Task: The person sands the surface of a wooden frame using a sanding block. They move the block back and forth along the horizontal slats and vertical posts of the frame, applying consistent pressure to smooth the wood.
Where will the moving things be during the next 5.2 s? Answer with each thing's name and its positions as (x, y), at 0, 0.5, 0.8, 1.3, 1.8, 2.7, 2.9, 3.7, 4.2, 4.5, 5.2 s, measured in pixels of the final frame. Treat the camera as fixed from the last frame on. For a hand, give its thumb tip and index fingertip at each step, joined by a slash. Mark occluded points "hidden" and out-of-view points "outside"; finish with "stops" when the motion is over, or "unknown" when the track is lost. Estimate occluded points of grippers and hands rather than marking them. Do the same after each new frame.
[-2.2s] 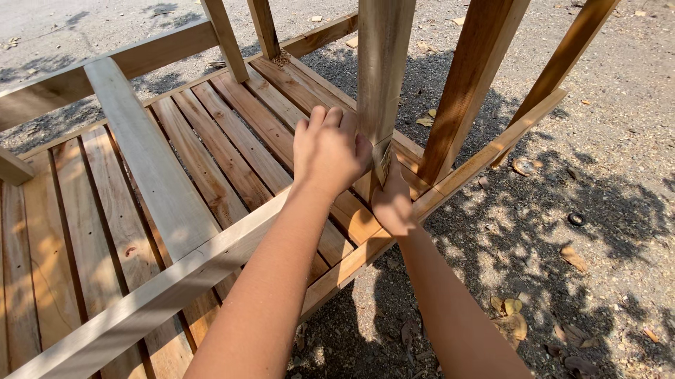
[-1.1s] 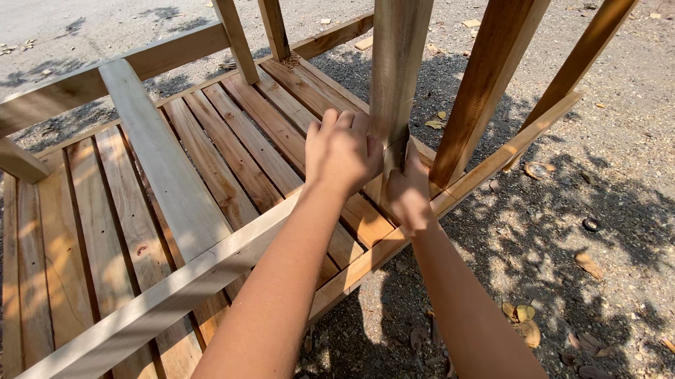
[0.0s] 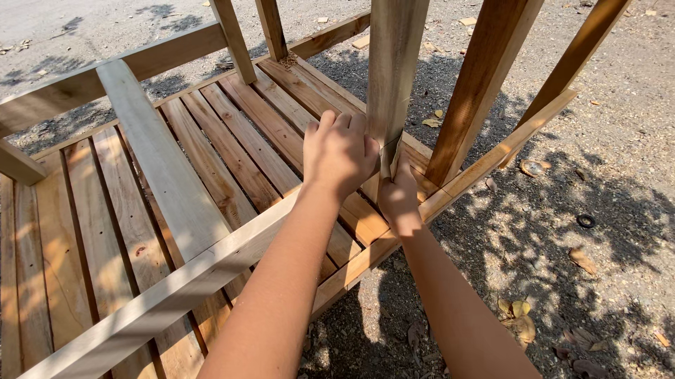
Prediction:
black and tan sandpaper sheet: (390, 158) (408, 115) (389, 144) (405, 140) (415, 128) (390, 165) (404, 115) (422, 101) (397, 151) (412, 119) (399, 164)
right hand: (384, 156)/(392, 129) (381, 164)/(400, 138) (377, 176)/(402, 131) (392, 160)/(390, 147) (401, 160)/(394, 162) (383, 173)/(401, 119) (381, 157)/(412, 120) (399, 156)/(393, 146) (390, 158)/(395, 130) (388, 168)/(408, 130) (383, 169)/(385, 156)

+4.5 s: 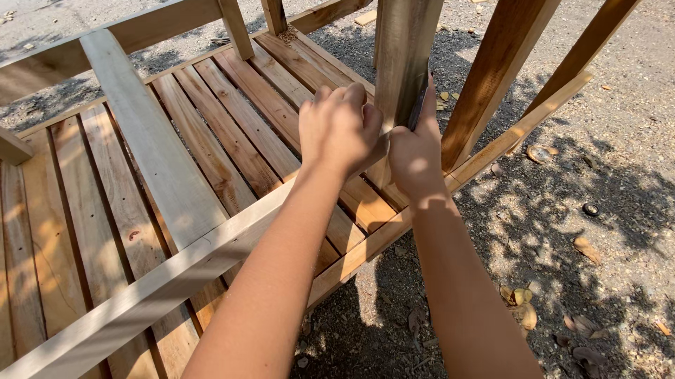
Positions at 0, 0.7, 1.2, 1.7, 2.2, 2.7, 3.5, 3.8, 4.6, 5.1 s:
black and tan sandpaper sheet: (421, 100) (405, 149) (432, 118) (397, 149) (423, 147) (407, 154) (418, 158) (414, 128) (429, 104) (412, 148)
left hand: (369, 110)/(358, 111) (369, 111)/(358, 108) (368, 112)/(358, 115) (373, 118)/(360, 121) (383, 126)/(366, 130) (377, 119)/(366, 125) (372, 117)/(361, 121) (367, 113)/(360, 123) (369, 110)/(360, 116) (380, 138)/(380, 120)
right hand: (394, 153)/(416, 112) (388, 154)/(391, 139) (417, 117)/(376, 122) (404, 138)/(404, 132) (408, 159)/(391, 161) (398, 152)/(409, 135) (402, 148)/(388, 157) (400, 142)/(393, 142) (415, 130)/(407, 131) (401, 152)/(397, 153)

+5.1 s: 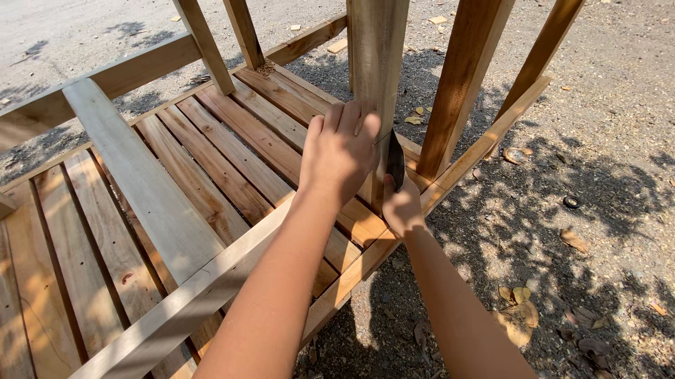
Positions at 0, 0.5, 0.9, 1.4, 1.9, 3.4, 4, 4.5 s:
black and tan sandpaper sheet: (394, 160) (430, 142) (431, 139) (424, 144) (404, 133) (388, 143) (415, 146) (395, 146)
left hand: (363, 153)/(361, 136) (390, 160)/(386, 142) (385, 157)/(385, 155) (385, 159)/(388, 151) (370, 191)/(370, 180) (364, 135)/(357, 141) (362, 138)/(357, 141) (365, 141)/(359, 143)
right hand: (384, 164)/(381, 166) (422, 159)/(418, 162) (428, 155)/(426, 166) (425, 161)/(432, 174) (400, 139)/(391, 140) (379, 154)/(382, 126) (400, 170)/(395, 160) (389, 164)/(390, 140)

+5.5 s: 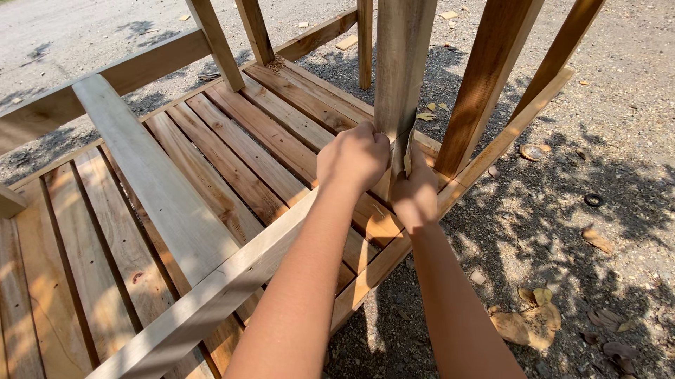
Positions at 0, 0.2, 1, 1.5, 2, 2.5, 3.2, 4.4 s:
black and tan sandpaper sheet: (404, 145) (401, 148) (396, 174) (410, 118) (429, 56) (425, 52) (420, 47) (398, 82)
left hand: (379, 134)/(373, 135) (378, 134)/(369, 140) (371, 138)/(363, 143) (370, 141)/(363, 142) (361, 131)/(354, 123) (361, 133)/(348, 120) (355, 110)/(340, 85) (344, 119)/(318, 66)
right hand: (401, 159)/(407, 131) (397, 156)/(406, 126) (390, 162)/(383, 161) (403, 129)/(397, 116) (411, 102)/(408, 92) (410, 94)/(401, 77) (404, 68)/(398, 61) (367, 116)/(357, 67)

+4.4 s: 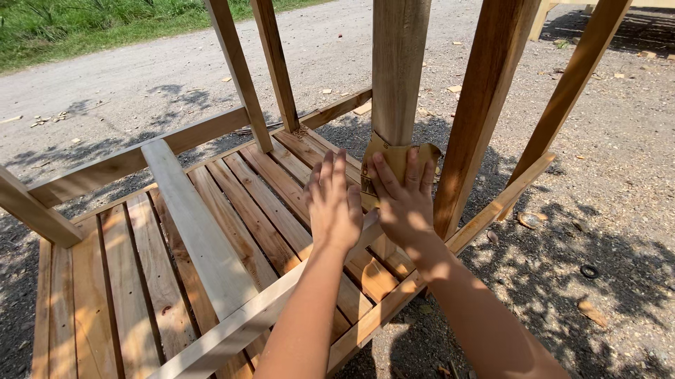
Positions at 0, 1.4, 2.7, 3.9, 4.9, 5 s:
black and tan sandpaper sheet: (399, 165) (382, 125) (383, 136) (371, 229) (424, 189) (425, 188)
left hand: (354, 191)/(336, 151) (371, 178)/(369, 137) (381, 184)/(394, 144) (339, 215)/(336, 240) (357, 230)/(351, 221) (357, 228)/(347, 209)
right hand: (373, 189)/(366, 153) (373, 165)/(388, 131) (364, 173)/(391, 131) (364, 260)/(359, 217) (409, 215)/(410, 211) (407, 215)/(403, 211)

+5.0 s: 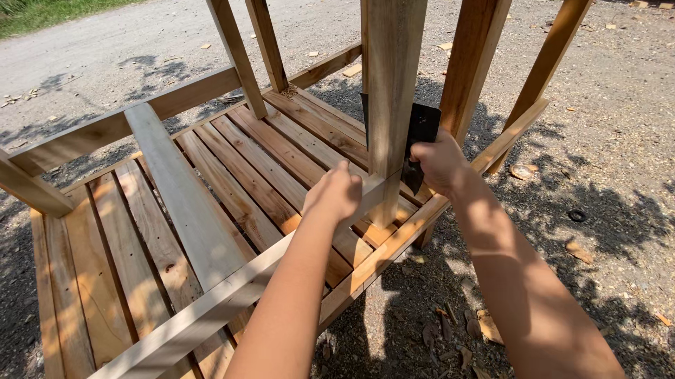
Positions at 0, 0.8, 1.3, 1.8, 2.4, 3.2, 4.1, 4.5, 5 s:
black and tan sandpaper sheet: (420, 135) (402, 148) (397, 185) (387, 190) (386, 239) (394, 211) (386, 218) (390, 217) (396, 211)
left hand: (354, 178)/(343, 161) (344, 177)/(332, 154) (342, 174)/(336, 160) (338, 175)/(338, 166) (366, 176)/(368, 161) (368, 226)/(359, 226) (345, 209)/(332, 206) (355, 220)/(348, 228) (378, 229)/(372, 225)
right hand: (402, 163)/(399, 161) (396, 181)/(386, 170) (389, 201)/(379, 187) (371, 204)/(406, 171) (372, 241)/(367, 236) (395, 217)/(415, 177) (399, 214)/(395, 210) (414, 208)/(410, 205) (425, 203)/(421, 200)

